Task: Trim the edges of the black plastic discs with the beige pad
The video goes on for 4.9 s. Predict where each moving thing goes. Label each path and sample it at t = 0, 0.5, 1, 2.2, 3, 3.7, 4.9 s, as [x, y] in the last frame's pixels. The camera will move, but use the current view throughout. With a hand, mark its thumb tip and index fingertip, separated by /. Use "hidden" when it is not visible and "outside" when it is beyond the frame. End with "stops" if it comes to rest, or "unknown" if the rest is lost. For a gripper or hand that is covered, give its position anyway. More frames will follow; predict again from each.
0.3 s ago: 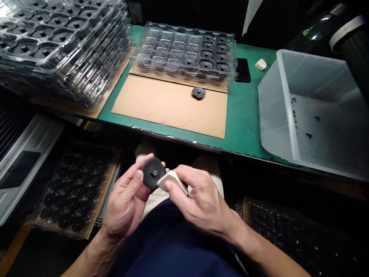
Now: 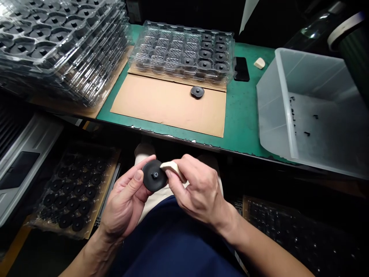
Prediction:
beige pad: [172, 169] [165, 179] [169, 170] [151, 186] [156, 170] [152, 169] [169, 171]
black plastic disc: [155, 175] [148, 169] [154, 179] [150, 190] [146, 180] [145, 169] [153, 179]
left hand: [141, 169]/[151, 157] [136, 166]/[146, 153] [143, 170]/[154, 161] [146, 172]/[158, 180] [135, 171]/[145, 162] [148, 182]/[138, 157] [144, 168]/[150, 160]
right hand: [172, 173]/[175, 182] [165, 175]/[165, 185] [167, 173]/[168, 180] [157, 185]/[151, 184] [158, 175]/[159, 177] [150, 172]/[159, 186] [172, 165]/[167, 166]

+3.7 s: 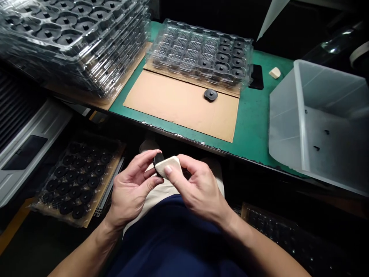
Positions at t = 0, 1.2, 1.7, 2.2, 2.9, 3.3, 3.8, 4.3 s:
beige pad: [169, 166] [183, 170] [174, 192] [173, 195] [178, 190] [171, 196] [178, 194] [226, 136]
black plastic disc: [159, 165] [164, 176] [166, 172] [165, 172] [167, 170] [163, 173] [169, 174] [148, 163]
left hand: [163, 178]/[155, 152] [158, 164]/[163, 157] [163, 163]/[166, 152] [179, 175]/[167, 149] [166, 171]/[160, 145] [176, 175]/[167, 149] [168, 162]/[169, 165] [141, 175]/[149, 169]
right hand: [167, 169]/[174, 183] [186, 164]/[181, 165] [173, 177]/[177, 190] [175, 177]/[173, 192] [177, 171]/[175, 186] [174, 177]/[175, 195] [177, 176]/[173, 190] [222, 136]/[228, 127]

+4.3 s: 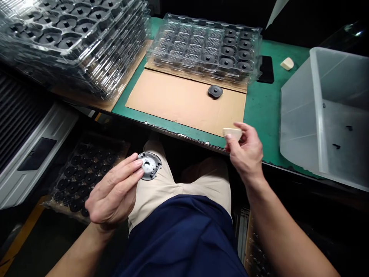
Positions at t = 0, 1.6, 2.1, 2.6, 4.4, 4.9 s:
beige pad: [232, 134] hidden hidden [239, 129] hidden hidden
black plastic disc: [148, 165] outside hidden hidden hidden hidden
left hand: [142, 177]/[148, 173] outside outside outside outside outside

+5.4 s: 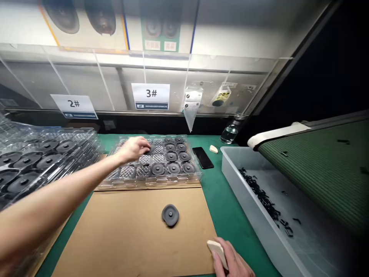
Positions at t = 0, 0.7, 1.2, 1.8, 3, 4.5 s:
beige pad: [217, 252] [217, 252] [217, 253] [217, 262] outside hidden
black plastic disc: [170, 215] [170, 215] [178, 226] hidden hidden hidden
left hand: [147, 148]/[148, 148] [171, 172]/[173, 169] [184, 232]/[184, 216] unknown
right hand: [214, 253]/[215, 238] [216, 253]/[216, 238] [219, 253]/[215, 238] [222, 270]/[216, 248] outside unknown

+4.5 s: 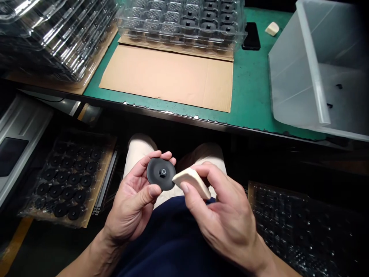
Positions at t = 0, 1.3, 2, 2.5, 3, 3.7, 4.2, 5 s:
beige pad: [191, 182] [192, 176] [194, 185] [189, 179] [180, 188] [186, 175] [179, 169] [167, 184]
black plastic disc: [161, 174] [170, 177] [171, 174] [178, 188] [172, 196] [169, 169] [167, 176] [161, 193]
left hand: [162, 182]/[158, 153] [156, 170]/[165, 156] [161, 167]/[169, 156] [167, 172]/[180, 164] [166, 175]/[183, 170] [162, 168]/[166, 153] [160, 167]/[169, 161] [158, 172]/[173, 180]
right hand: [187, 180]/[186, 180] [190, 180]/[187, 182] [194, 180]/[200, 193] [194, 182]/[187, 179] [190, 188]/[181, 181] [186, 176]/[188, 184] [180, 177]/[178, 180] [175, 182]/[165, 179]

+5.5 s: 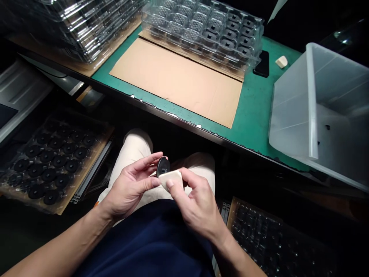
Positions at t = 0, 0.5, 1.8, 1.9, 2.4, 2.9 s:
beige pad: [171, 180] [178, 171] [186, 182] [186, 182] [190, 180] [186, 194]
black plastic disc: [163, 168] [160, 171] [157, 184] [155, 177] [166, 182] [159, 166]
left hand: [163, 179]/[161, 153] [158, 180]/[157, 153] [172, 170]/[171, 167] [163, 160]/[163, 155] [179, 187]/[172, 154] [161, 163]/[160, 146]
right hand: [171, 176]/[174, 187] [178, 173]/[180, 183] [188, 177]/[184, 173] [188, 177]/[184, 173] [193, 174]/[188, 171] [185, 178]/[179, 187]

